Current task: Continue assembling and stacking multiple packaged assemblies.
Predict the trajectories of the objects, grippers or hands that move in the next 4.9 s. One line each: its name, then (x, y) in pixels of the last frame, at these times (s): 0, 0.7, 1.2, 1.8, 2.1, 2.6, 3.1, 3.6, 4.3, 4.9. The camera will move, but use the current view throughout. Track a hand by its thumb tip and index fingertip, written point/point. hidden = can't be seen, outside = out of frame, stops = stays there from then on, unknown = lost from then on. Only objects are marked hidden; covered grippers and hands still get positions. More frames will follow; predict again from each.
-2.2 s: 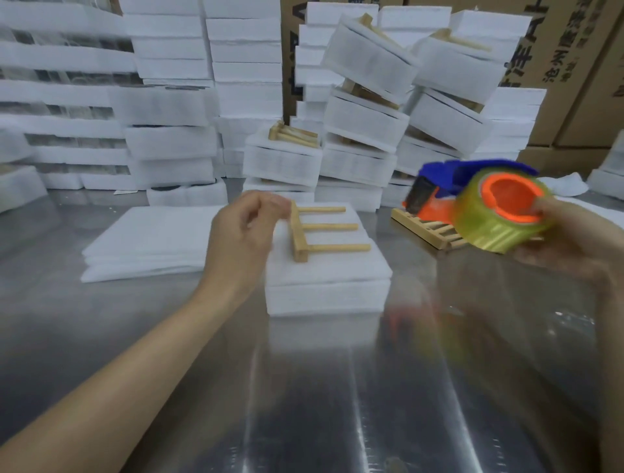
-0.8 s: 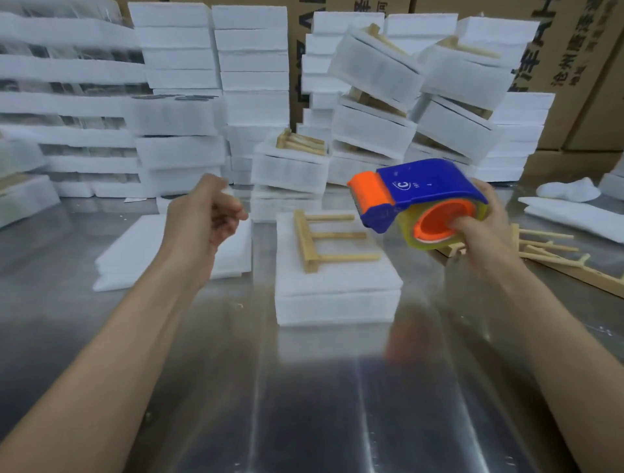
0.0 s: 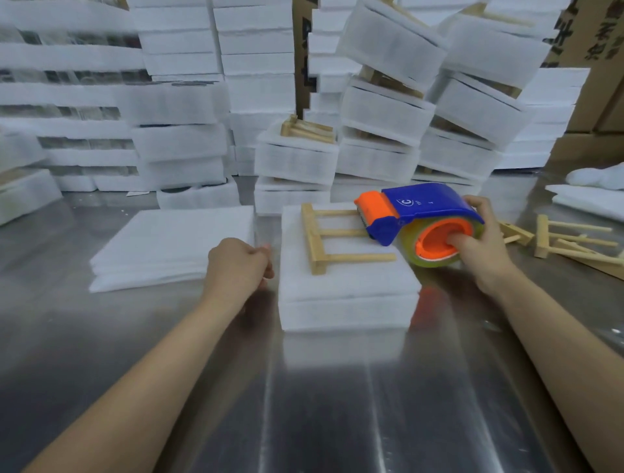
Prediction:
blue and orange tape dispenser: (423, 221) (419, 226) (420, 225) (485, 229) (479, 230) (479, 226) (462, 222) (488, 238) (558, 235) (556, 237)
left hand: (263, 243)/(267, 271) (279, 265)/(271, 249) (333, 192)/(332, 202) (336, 206)/(321, 206) (331, 211)/(318, 197) (400, 229)/(381, 222) (395, 229)/(387, 238) (391, 229)/(382, 222) (405, 249)/(373, 219) (286, 222)/(310, 229)
right hand: (443, 237)/(452, 202) (437, 245)/(448, 208) (443, 246)/(451, 211) (516, 244)/(514, 202) (510, 243)/(509, 202) (529, 238)/(517, 186) (513, 223)/(502, 166) (531, 233)/(558, 174) (579, 221)/(593, 250) (369, 214)/(352, 222)

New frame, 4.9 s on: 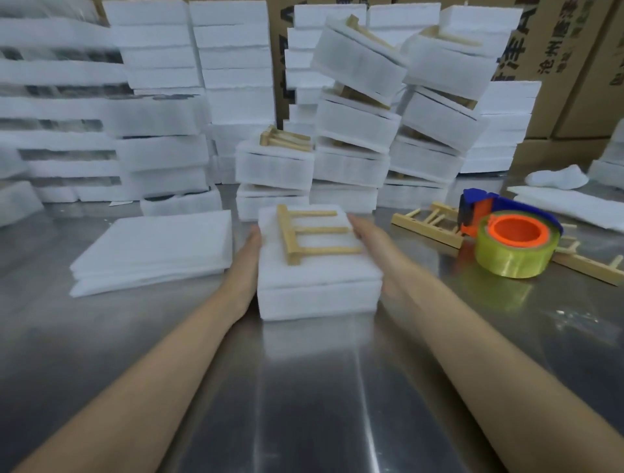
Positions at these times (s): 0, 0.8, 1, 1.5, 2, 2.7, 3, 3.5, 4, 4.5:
white foam package with wooden rack: (318, 263) (323, 247) (318, 244) (223, 80) (275, 116) stops
white foam tray with six cups: (156, 115) (156, 115) (156, 115) (156, 115) (156, 115) (156, 115) (170, 113) (174, 99) (316, 248) (320, 254)
left hand: (266, 224)/(288, 229) (272, 214)/(280, 208) (281, 221)/(295, 227) (190, 47)/(188, 62) (238, 81)/(234, 96) (190, 126)/(157, 95) (147, 116)/(156, 83) (198, 111)/(175, 83) (350, 280)/(359, 249) (215, 233)/(204, 239)
right hand: (342, 215)/(328, 223) (370, 213)/(349, 220) (357, 228)/(358, 214) (333, 250)/(324, 235) (329, 256)/(318, 249) (328, 259)/(316, 252) (329, 259)/(317, 252) (336, 248)/(326, 241) (346, 239)/(355, 222) (349, 251)/(337, 228)

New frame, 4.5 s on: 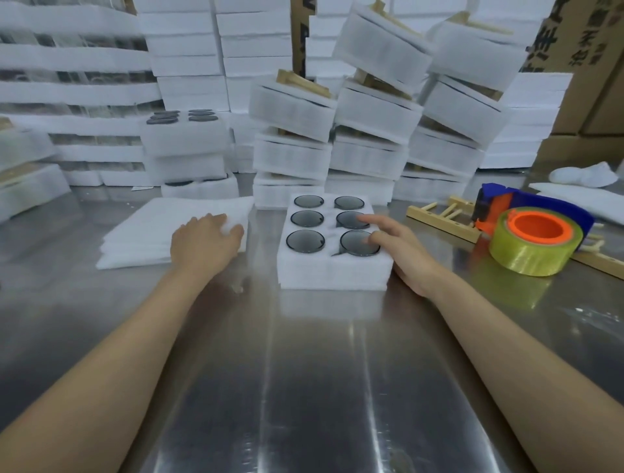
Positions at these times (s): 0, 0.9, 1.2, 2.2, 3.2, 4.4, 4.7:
white foam tray with six cups: (333, 242) (334, 267) stops
white foam sheet: (180, 224) (335, 222) (331, 219) (336, 224) (335, 232) stops
wooden rack with three pegs: (443, 221) (443, 221) (443, 221) (427, 217) (324, 213) (330, 215) (330, 215)
left hand: (231, 218)/(220, 224) (299, 250)/(298, 210) (294, 238)/(305, 216) (315, 230)/(302, 206) (318, 233)/(304, 212) (300, 220)/(303, 214) (292, 214)/(314, 226)
right hand: (363, 240)/(352, 217) (369, 234)/(358, 233) (362, 225)/(363, 221) (431, 243)/(441, 220) (342, 230)/(322, 216) (438, 179)/(437, 153) (543, 224)/(602, 228)

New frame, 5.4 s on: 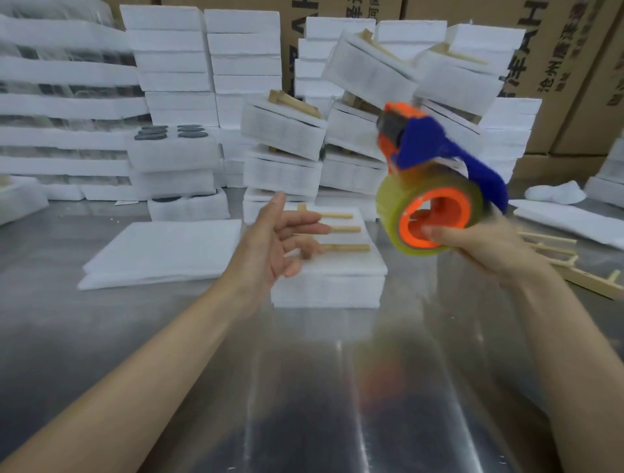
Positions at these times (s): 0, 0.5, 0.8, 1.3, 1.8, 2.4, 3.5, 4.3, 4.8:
blue and orange tape dispenser: (434, 180) (395, 214) (401, 197) (427, 189) (416, 225) (417, 227) (469, 232) (456, 236) (568, 212)
left hand: (285, 192)/(319, 221) (316, 216)/(339, 226) (288, 191)/(307, 203) (246, 172)/(245, 186) (260, 229)/(258, 254) (271, 255)/(271, 231) (376, 213)/(376, 210) (401, 224)/(398, 229) (387, 226)/(388, 235)
right hand: (421, 231)/(428, 194) (403, 244)/(405, 193) (411, 222)/(433, 164) (436, 207)/(458, 163) (436, 246)/(438, 210) (431, 245)/(431, 221) (510, 252)/(490, 201) (491, 244)/(476, 203) (586, 232)/(587, 219)

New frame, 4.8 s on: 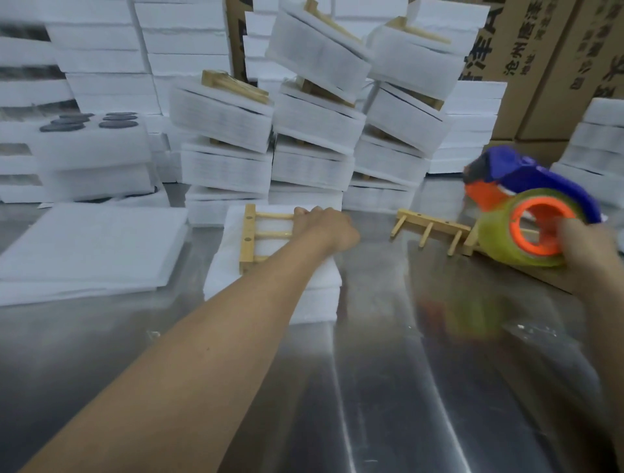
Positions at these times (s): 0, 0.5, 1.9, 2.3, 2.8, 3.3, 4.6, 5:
blue and orange tape dispenser: (528, 207) (459, 243) stops
white foam tray with six cups: (314, 302) (314, 302) (314, 302) (314, 302) (290, 281) (292, 258) (214, 50) (214, 50)
white foam sheet: (268, 249) (268, 249) (268, 249) (268, 249) (285, 245) (294, 225) (216, 21) (216, 21)
wooden rack with three pegs: (261, 235) (261, 235) (261, 235) (261, 235) (279, 228) (299, 206) (221, 12) (221, 12)
white foam tray with six cups: (91, 141) (91, 141) (91, 141) (91, 141) (91, 141) (91, 141) (106, 139) (97, 132)
left hand: (342, 225)/(346, 235) (337, 231)/(337, 235) (336, 240)/(335, 229) (215, 207)/(211, 186) (243, 234)/(232, 198) (249, 250)/(245, 218) (126, 89)/(106, 110) (135, 156)/(120, 113)
right hand: (547, 226)/(549, 211) (489, 209)/(492, 190) (339, 264)/(331, 265) (337, 224)/(326, 221) (332, 220)/(337, 198) (344, 214)/(306, 216) (300, 260)/(285, 255) (301, 259)/(288, 252)

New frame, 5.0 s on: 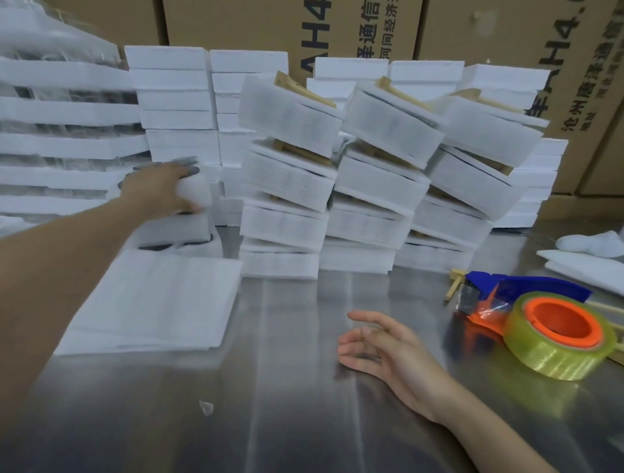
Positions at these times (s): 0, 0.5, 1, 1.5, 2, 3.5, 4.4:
blue and orange tape dispenser: (544, 322) (544, 322) (544, 322) (544, 322) (544, 322) (530, 319) (420, 289)
white foam tray with six cups: (171, 187) (253, 228) (352, 359) (353, 362) (364, 406) (357, 405) (357, 405)
white foam sheet: (161, 300) (161, 300) (129, 311) (146, 303) (364, 337) (361, 339) (371, 427)
left hand: (200, 209)/(191, 168) (316, 306)/(296, 254) (235, 307)/(223, 284) (213, 300)/(196, 304) (326, 382)/(342, 355) (313, 334)/(322, 308) (286, 263)/(336, 310)
right hand: (360, 329)/(346, 319) (414, 303)/(396, 293) (388, 337)/(378, 301) (392, 343)/(370, 312) (405, 316)/(397, 294) (544, 315)/(604, 315) (456, 330)/(450, 286)

